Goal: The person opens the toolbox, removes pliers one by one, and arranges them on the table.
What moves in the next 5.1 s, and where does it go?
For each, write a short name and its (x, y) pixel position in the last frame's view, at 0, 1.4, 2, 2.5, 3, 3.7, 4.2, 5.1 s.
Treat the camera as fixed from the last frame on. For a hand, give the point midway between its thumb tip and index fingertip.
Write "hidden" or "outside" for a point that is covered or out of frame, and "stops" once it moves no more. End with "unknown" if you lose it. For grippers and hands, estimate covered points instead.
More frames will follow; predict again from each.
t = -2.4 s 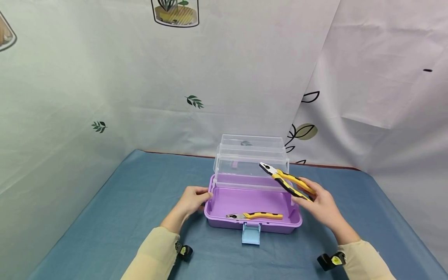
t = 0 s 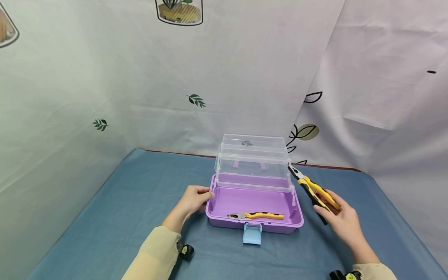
yellow and black pliers: (310, 185) (324, 187) (329, 188) (333, 189) (336, 190) (338, 192) stops
right hand: (320, 198) (334, 200) (340, 201) (344, 202) (348, 203) stops

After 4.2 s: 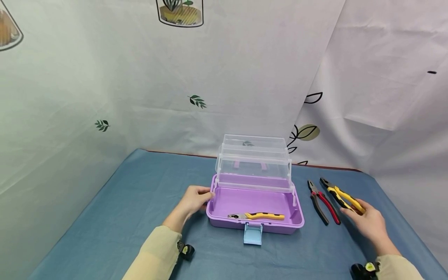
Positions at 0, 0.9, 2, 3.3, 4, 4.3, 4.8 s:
right hand: (351, 206) (350, 204) (347, 209) (346, 208) (341, 202) (336, 200) (327, 197)

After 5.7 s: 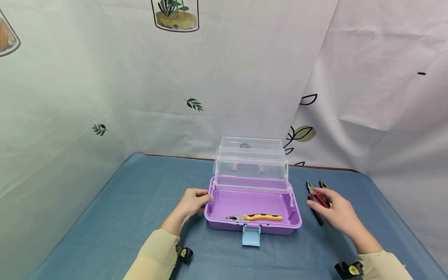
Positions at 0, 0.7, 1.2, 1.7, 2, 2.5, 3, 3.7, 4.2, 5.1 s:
right hand: (309, 197) (299, 198) (289, 200) (279, 204) (274, 206) (267, 210) (264, 214) (266, 221) (267, 223) (265, 218)

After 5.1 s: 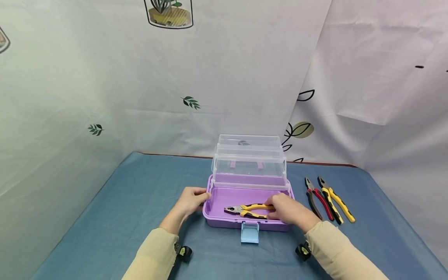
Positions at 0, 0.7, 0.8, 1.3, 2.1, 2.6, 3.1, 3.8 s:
yellow and black pliers: (251, 211) (250, 207) (250, 207) (250, 206) (251, 206) (252, 204) (253, 202) (256, 199)
right hand: (263, 215) (260, 214) (259, 214) (258, 213) (259, 208) (262, 208) (264, 207) (268, 207)

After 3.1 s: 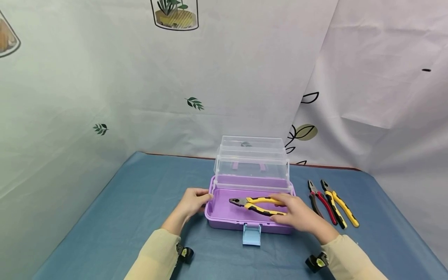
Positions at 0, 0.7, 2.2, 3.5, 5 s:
yellow and black pliers: (255, 204) (259, 201) (283, 191) (312, 190) (345, 191)
right hand: (267, 209) (271, 209) (296, 203) (324, 203) (358, 204)

